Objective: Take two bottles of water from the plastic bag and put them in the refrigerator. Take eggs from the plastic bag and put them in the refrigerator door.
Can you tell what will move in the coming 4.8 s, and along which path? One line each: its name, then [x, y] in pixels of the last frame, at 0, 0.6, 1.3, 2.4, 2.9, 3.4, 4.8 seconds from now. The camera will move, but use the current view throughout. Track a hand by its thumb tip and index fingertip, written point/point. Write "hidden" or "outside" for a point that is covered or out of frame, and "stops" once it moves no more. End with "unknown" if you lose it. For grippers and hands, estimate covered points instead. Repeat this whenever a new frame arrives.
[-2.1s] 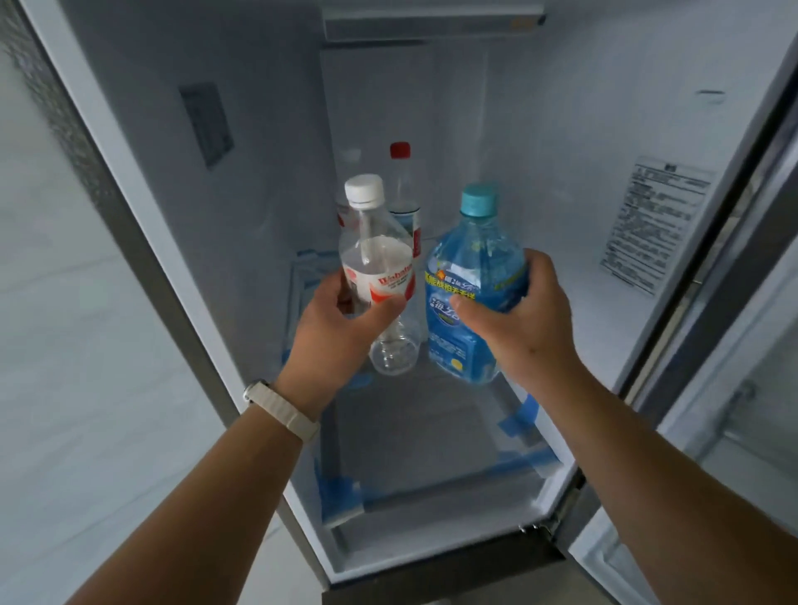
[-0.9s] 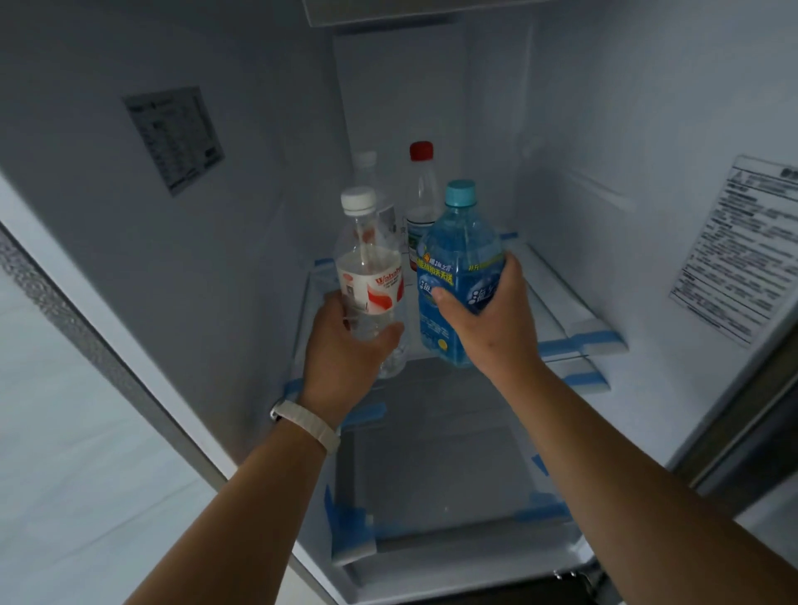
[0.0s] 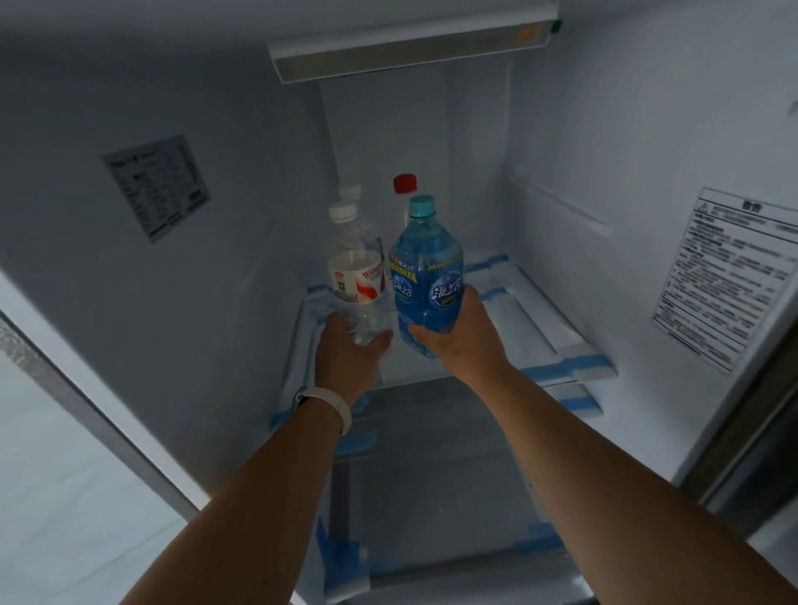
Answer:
left hand: [390, 330]/[360, 315] [378, 369]/[330, 336] outside unknown
right hand: [408, 330]/[443, 293] [439, 336]/[454, 313] outside unknown

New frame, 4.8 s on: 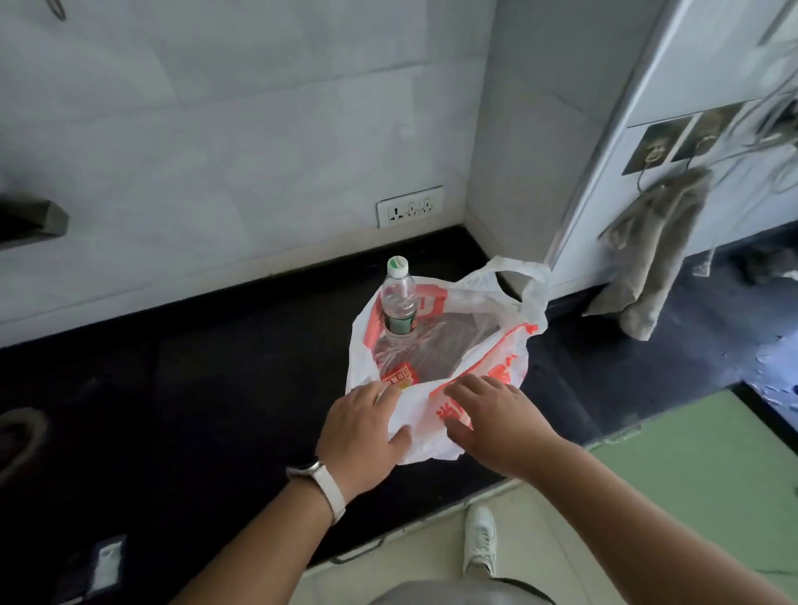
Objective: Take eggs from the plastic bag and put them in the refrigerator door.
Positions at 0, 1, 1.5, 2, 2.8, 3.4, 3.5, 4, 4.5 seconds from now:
white plastic bag with red print: [439, 359] [450, 358] [459, 362] [458, 353] stops
egg: hidden hidden [452, 397] [451, 396] [449, 396] [434, 354] [435, 352] [422, 375] [323, 533]
egg: hidden hidden [466, 377] [463, 375] [454, 379] [470, 351] [470, 347] [450, 353] [355, 479]
left hand: [408, 425]/[396, 397] [432, 432]/[428, 437] [443, 453]/[439, 465] [465, 391]/[454, 379] [462, 401]/[449, 395] [446, 351]/[441, 353] [448, 347]/[442, 349] [433, 365]/[433, 366] [323, 516]/[323, 507]
right hand: [444, 416]/[442, 389] [463, 376]/[465, 378] [484, 389]/[487, 386] [466, 384]/[462, 369] [463, 386]/[453, 370] [459, 354]/[459, 343] [461, 350]/[459, 339] [443, 358]/[431, 352] [349, 505]/[332, 479]

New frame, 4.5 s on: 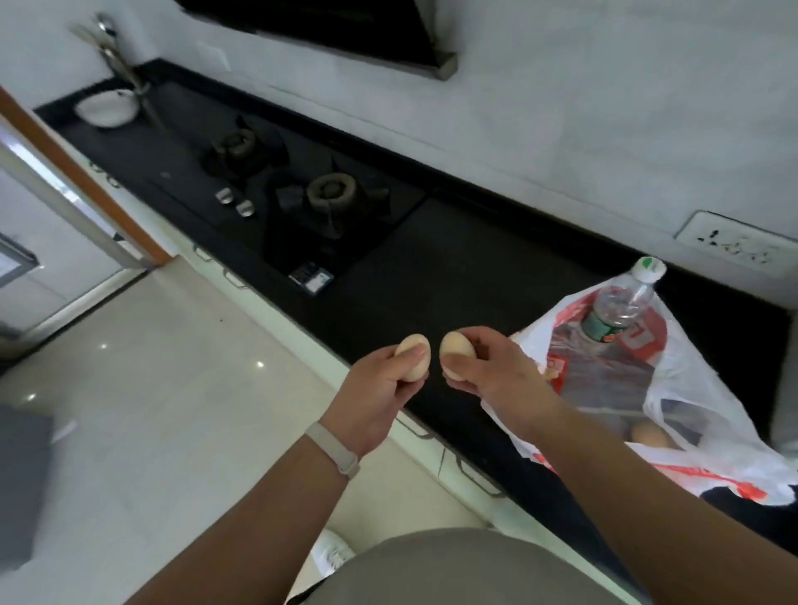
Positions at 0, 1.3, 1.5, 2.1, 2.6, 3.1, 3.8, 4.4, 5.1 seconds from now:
egg: [413, 355] outside outside outside outside outside outside outside outside
egg: [456, 354] outside outside outside outside outside outside outside outside
left hand: [422, 347]/[425, 346] outside outside outside outside outside outside outside outside
right hand: [439, 359]/[445, 339] outside outside outside outside outside outside outside outside

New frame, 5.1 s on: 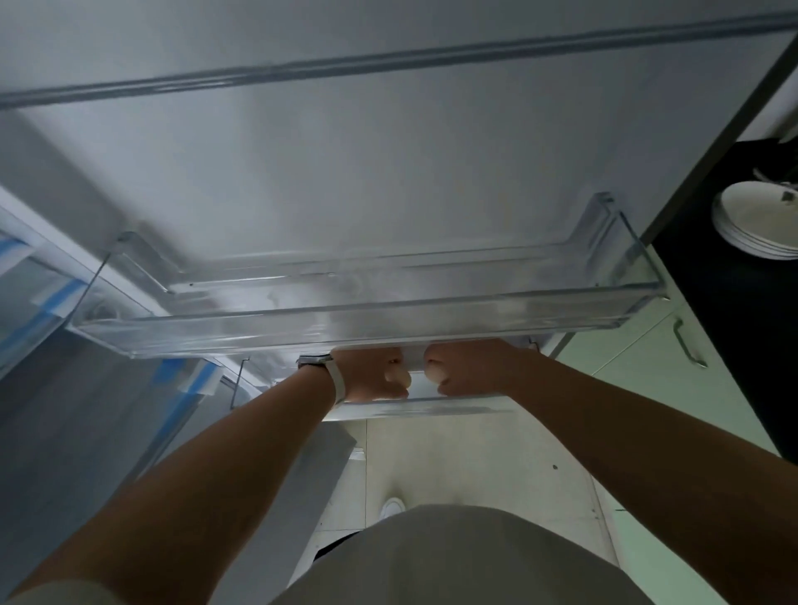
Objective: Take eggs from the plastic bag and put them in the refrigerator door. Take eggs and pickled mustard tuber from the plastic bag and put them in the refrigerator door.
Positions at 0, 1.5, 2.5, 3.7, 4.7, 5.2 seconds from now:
egg: [398, 375] [375, 379] hidden hidden hidden hidden
left hand: [406, 392]/[397, 373] [438, 482]/[452, 439] unknown
right hand: [444, 386]/[433, 371] [495, 507]/[524, 487] unknown

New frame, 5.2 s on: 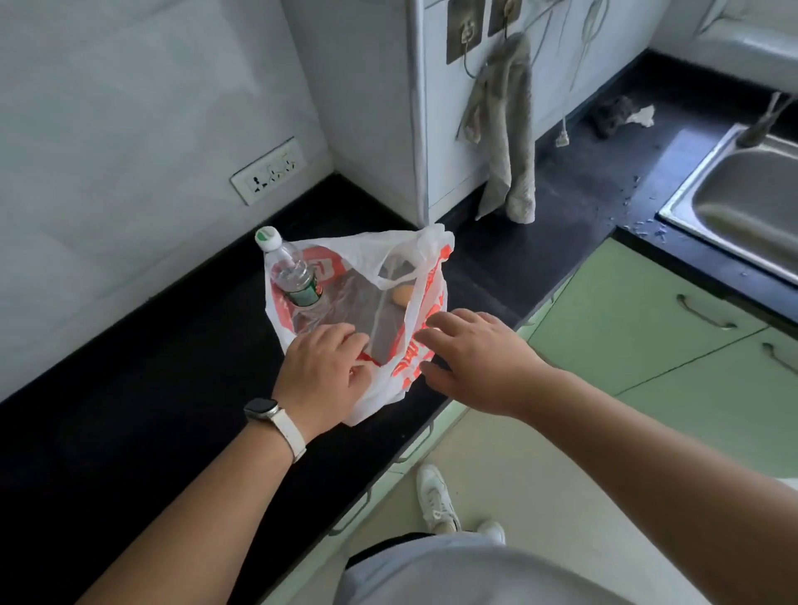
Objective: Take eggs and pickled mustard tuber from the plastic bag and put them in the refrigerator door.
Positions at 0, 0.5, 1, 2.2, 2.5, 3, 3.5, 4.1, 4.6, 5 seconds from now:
egg: [404, 294] [404, 294] hidden [406, 302] [409, 301] [409, 290] [409, 278] [421, 230] [380, 273] [298, 438]
red pickled mustard tuber packet: [344, 360] [344, 360] [344, 360] [349, 350] [349, 348] [347, 320] [340, 293] [363, 245] [341, 329] outside
left hand: [361, 366]/[356, 349] [354, 329]/[356, 319] [345, 348]/[358, 339] [355, 363]/[346, 353] [348, 364]/[341, 359] [335, 333]/[329, 338] [327, 307]/[321, 308] [334, 272]/[324, 268] [312, 360]/[300, 363] outside
right hand: [423, 362]/[420, 340] [391, 322]/[386, 304] [389, 302]/[383, 293] [408, 309]/[397, 294] [410, 309]/[399, 295] [405, 299]/[394, 281] [399, 288]/[389, 266] [412, 238]/[409, 226] [373, 284]/[364, 269] [297, 464]/[277, 441]

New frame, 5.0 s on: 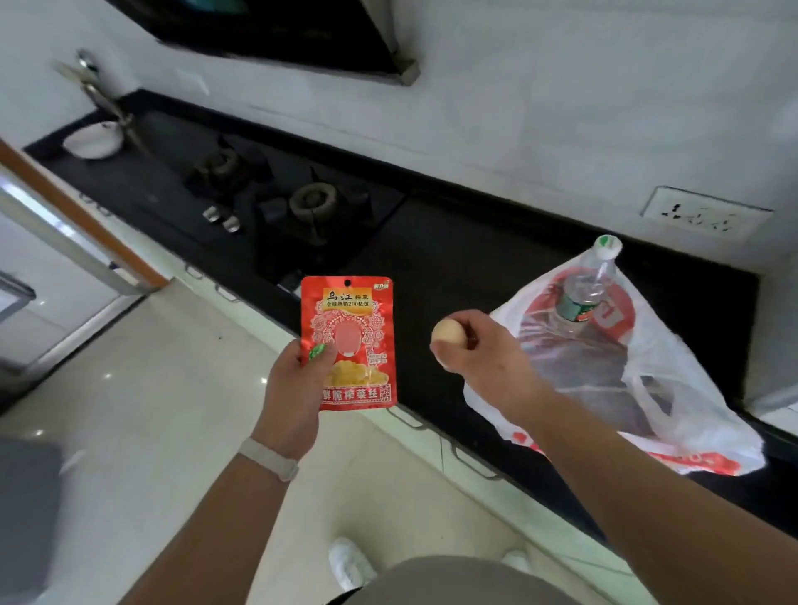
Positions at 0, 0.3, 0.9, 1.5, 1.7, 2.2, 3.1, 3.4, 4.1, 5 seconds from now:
egg: [449, 336] [292, 343] [44, 361] outside outside outside outside outside outside outside
red pickled mustard tuber packet: [349, 342] [214, 355] outside outside outside outside outside outside outside outside
left hand: [337, 338]/[336, 331] [194, 359]/[199, 353] outside outside outside outside outside outside outside outside
right hand: [431, 341]/[442, 322] [278, 352]/[286, 334] [28, 377]/[38, 358] outside outside outside outside outside outside outside

